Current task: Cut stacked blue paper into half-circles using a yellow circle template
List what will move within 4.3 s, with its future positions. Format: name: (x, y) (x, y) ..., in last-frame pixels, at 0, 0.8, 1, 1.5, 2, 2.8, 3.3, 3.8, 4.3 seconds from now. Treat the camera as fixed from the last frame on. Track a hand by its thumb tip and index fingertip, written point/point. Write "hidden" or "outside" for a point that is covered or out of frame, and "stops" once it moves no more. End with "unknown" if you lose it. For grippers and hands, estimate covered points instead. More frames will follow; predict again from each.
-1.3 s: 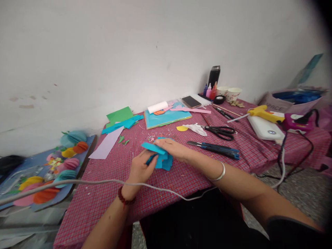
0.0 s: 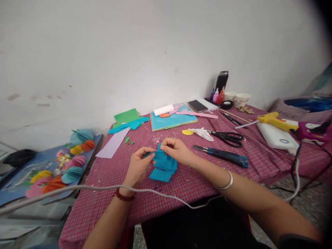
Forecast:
blue paper square: (149, 154) (154, 157) (159, 160) (161, 162) (160, 162) (152, 144) (143, 157) (158, 162) (163, 155)
blue paper square: (161, 154) (162, 153) (159, 147) (160, 146) (158, 149) (160, 149) (165, 142) (161, 151) (167, 136)
left hand: (156, 154)/(154, 152) (153, 152)/(155, 156) (159, 156)/(158, 151) (157, 156)/(151, 143) (156, 155)/(157, 150) (149, 151)/(146, 142) (137, 146)/(142, 147) (148, 147)/(150, 150) (159, 162)/(163, 161)
right hand: (160, 147)/(163, 151) (159, 154)/(162, 155) (163, 144)/(166, 146) (164, 141)/(167, 144) (161, 145)/(163, 145) (164, 145)/(163, 145) (168, 139)/(169, 137) (165, 149)/(163, 146) (170, 135)/(171, 131)

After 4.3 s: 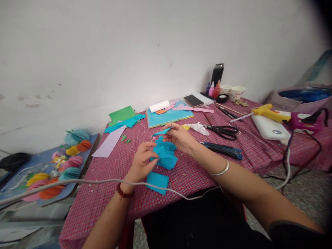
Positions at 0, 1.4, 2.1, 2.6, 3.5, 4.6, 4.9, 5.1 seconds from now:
blue paper square: (158, 151) (147, 168) (145, 167) (145, 167) (145, 167) (145, 167) (145, 167) hidden
blue paper square: (162, 132) (157, 145) (152, 147) (155, 148) (150, 148) (137, 148) (137, 160) (148, 164)
left hand: (156, 159)/(159, 158) (152, 158)/(155, 156) (146, 147)/(145, 145) (150, 148)/(151, 146) (140, 144)/(143, 148) (133, 149)/(131, 141) (135, 154)/(135, 156) (147, 159)/(146, 159)
right hand: (165, 131)/(166, 128) (163, 142)/(159, 140) (160, 137)/(155, 131) (155, 155)/(150, 136) (155, 149)/(151, 141) (159, 139)/(155, 137) (157, 152)/(149, 151) (158, 153)/(149, 152)

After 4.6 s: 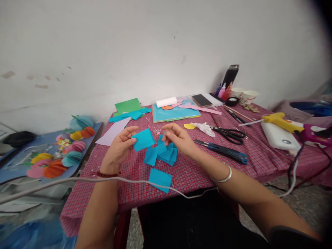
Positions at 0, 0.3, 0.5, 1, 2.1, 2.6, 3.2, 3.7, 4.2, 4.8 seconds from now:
blue paper square: (160, 180) (160, 180) (160, 180) (160, 180) (160, 180) (160, 180) (160, 180) (161, 179) (163, 183) (157, 136)
blue paper square: (143, 140) (141, 151) (151, 157) (152, 159) (157, 159) (159, 145) (156, 142) (165, 133) (168, 128) (165, 132)
left hand: (139, 140)/(138, 132) (140, 145)/(139, 148) (151, 151)/(149, 152) (149, 157)/(149, 156) (154, 155)/(154, 155) (154, 145)/(152, 146) (154, 139)/(150, 138) (162, 172)/(164, 164) (160, 194)/(171, 181) (163, 138)/(161, 132)
right hand: (166, 134)/(162, 131) (162, 146)/(154, 144) (161, 148)/(153, 146) (164, 147)/(158, 147) (163, 147)/(159, 145) (163, 139)/(164, 142) (160, 137)/(162, 139) (168, 128)/(170, 129) (172, 124)/(172, 124) (167, 130)/(168, 132)

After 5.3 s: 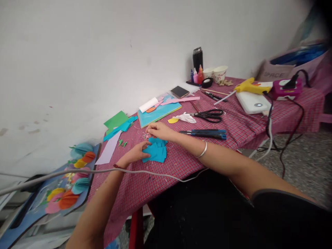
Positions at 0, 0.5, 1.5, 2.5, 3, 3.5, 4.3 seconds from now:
stack of blue paper squares: (157, 150) (155, 150) (159, 150) (159, 151) (158, 153) (150, 138) (149, 136)
left hand: (150, 156)/(152, 145) (150, 157)/(154, 145) (156, 154)/(155, 140) (162, 159)/(148, 145) (162, 159)/(148, 145) (129, 146)/(127, 140) (156, 142)/(149, 134)
right hand: (149, 131)/(147, 134) (165, 150)/(166, 153) (153, 134)/(155, 131) (150, 145)/(157, 139) (152, 155)/(156, 146) (149, 136)/(150, 133) (154, 141)/(150, 127)

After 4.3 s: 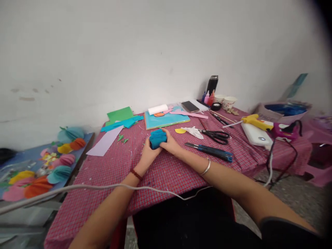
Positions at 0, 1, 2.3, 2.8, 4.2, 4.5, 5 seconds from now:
left hand: (162, 146)/(156, 137) (165, 146)/(154, 136) (167, 141)/(157, 130) unknown
right hand: (161, 145)/(159, 130) (159, 135)/(156, 133) (158, 132)/(158, 135) (160, 132)/(159, 135) (159, 143)/(159, 142) (162, 143)/(162, 142) (157, 136)/(156, 133)

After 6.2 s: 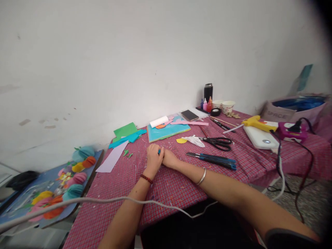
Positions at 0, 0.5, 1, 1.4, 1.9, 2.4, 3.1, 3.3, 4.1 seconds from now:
stack of blue paper squares: (159, 151) (160, 154) (156, 150) (151, 156) (150, 162) (130, 172) (134, 172) (135, 173) (120, 167)
left hand: (163, 148)/(162, 153) (157, 148)/(158, 152) (156, 146)/(153, 146) (154, 147)/(151, 150) (151, 148)/(155, 150) (135, 168)/(138, 161) (137, 171)/(143, 165) (139, 172)/(144, 166) (122, 163)/(127, 157)
right hand: (158, 157)/(156, 159) (158, 157)/(158, 156) (158, 152)/(160, 151) (155, 167)/(152, 160) (157, 156)/(153, 156) (139, 138)/(135, 137) (136, 140)/(132, 139) (137, 140)/(131, 141) (128, 133)/(126, 135)

